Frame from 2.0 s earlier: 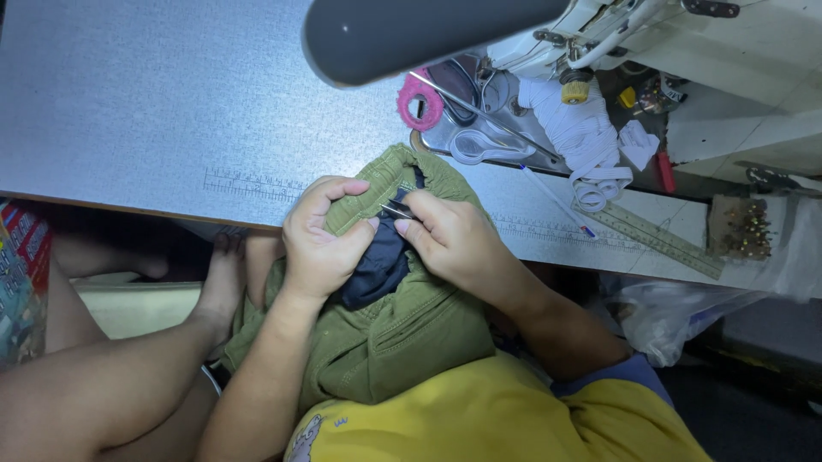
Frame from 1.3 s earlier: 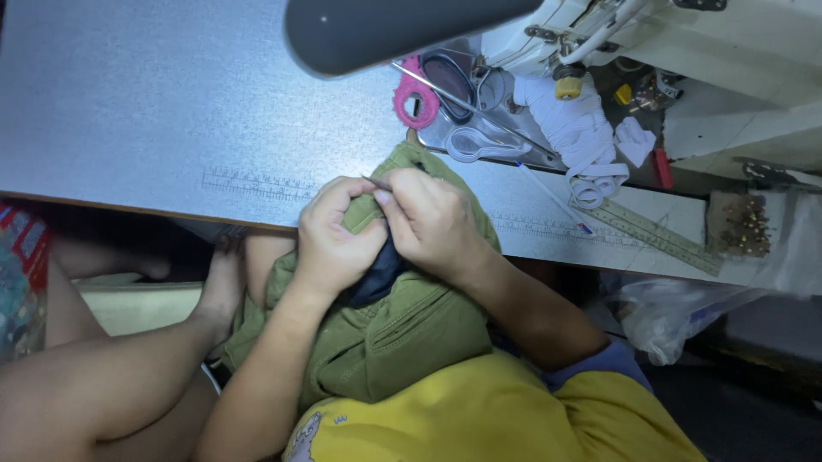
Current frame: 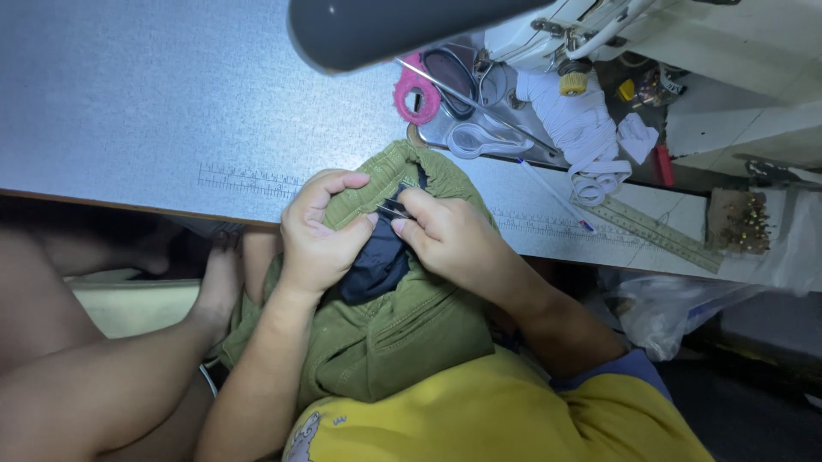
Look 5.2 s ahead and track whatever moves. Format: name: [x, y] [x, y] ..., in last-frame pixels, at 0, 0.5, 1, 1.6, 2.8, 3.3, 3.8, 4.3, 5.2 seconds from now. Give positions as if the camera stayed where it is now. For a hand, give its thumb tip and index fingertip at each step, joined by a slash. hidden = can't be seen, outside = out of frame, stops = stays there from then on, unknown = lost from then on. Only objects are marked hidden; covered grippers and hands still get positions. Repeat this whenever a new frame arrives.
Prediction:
small metal thread snips: [402, 212] [403, 214] [404, 215] [404, 213] [412, 248] [405, 260] [404, 261] [400, 256] [393, 248]
left hand: [372, 213]/[359, 179] [374, 211]/[360, 179] [373, 211]/[360, 184] [373, 210]/[362, 185] [369, 205]/[355, 209] [355, 196]/[351, 200] [356, 199]/[352, 201] [356, 201]/[355, 198] [343, 200]/[339, 203]
right hand: [399, 222]/[407, 224] [400, 220]/[414, 226] [400, 222]/[416, 227] [402, 221]/[416, 228] [404, 237]/[389, 227] [398, 252]/[387, 242] [399, 255]/[389, 246] [401, 261]/[391, 252] [389, 230]/[366, 214]

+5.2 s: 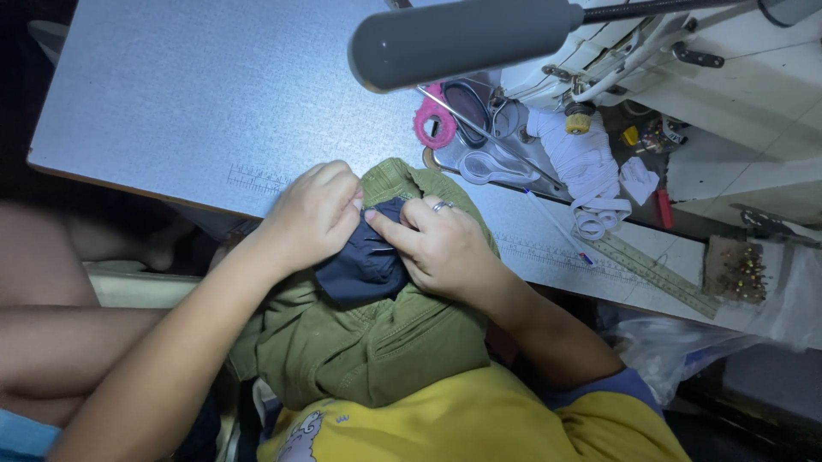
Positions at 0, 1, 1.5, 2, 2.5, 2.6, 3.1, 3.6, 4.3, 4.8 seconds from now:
olive green shorts with navy lining: [378, 308] [390, 296] stops
small metal thread snips: [397, 252] [417, 180] [423, 169] [436, 165] [427, 169] [431, 163] [427, 186] hidden hidden [420, 163]
left hand: [355, 204]/[351, 207] [368, 186]/[380, 139] [404, 200]/[371, 155] [380, 200]/[381, 180] [396, 197]/[387, 185] [392, 196]/[385, 186] [387, 196]/[379, 186] [383, 197]/[377, 187] [380, 204]/[377, 191] [381, 206]/[378, 192]
right hand: [394, 234]/[374, 218] [387, 178]/[386, 154] [395, 176]/[396, 146] [405, 182]/[402, 157] [396, 176]/[399, 173] [403, 164]/[400, 160] [439, 188]/[437, 193] [432, 184]/[417, 183] [431, 188]/[420, 187] [421, 153]/[415, 180]

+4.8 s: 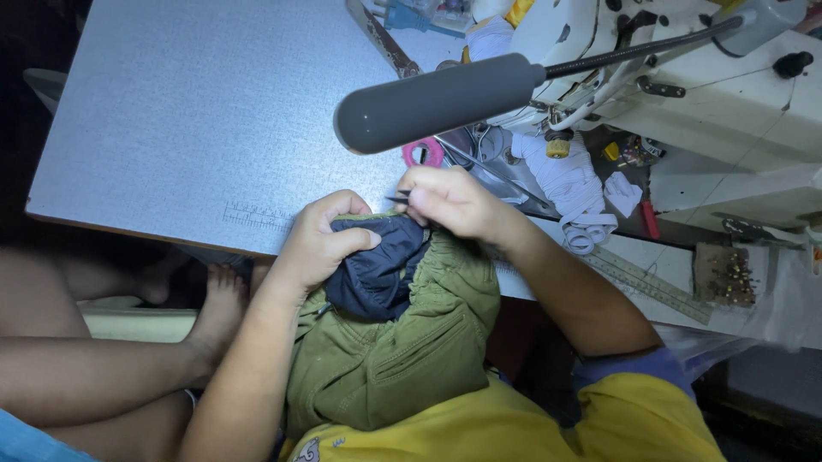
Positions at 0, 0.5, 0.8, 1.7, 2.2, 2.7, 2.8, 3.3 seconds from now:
small metal thread snips: [408, 198] [420, 224] [415, 219] [399, 201] [406, 225] [404, 214] [403, 212] [402, 201]
right hand: [409, 189]/[405, 213] [409, 229]/[419, 213] [417, 219]/[420, 217] [390, 212]/[401, 213] [408, 217]/[413, 221] [414, 212]/[408, 212] [408, 212]/[401, 211] [385, 214]/[391, 212]

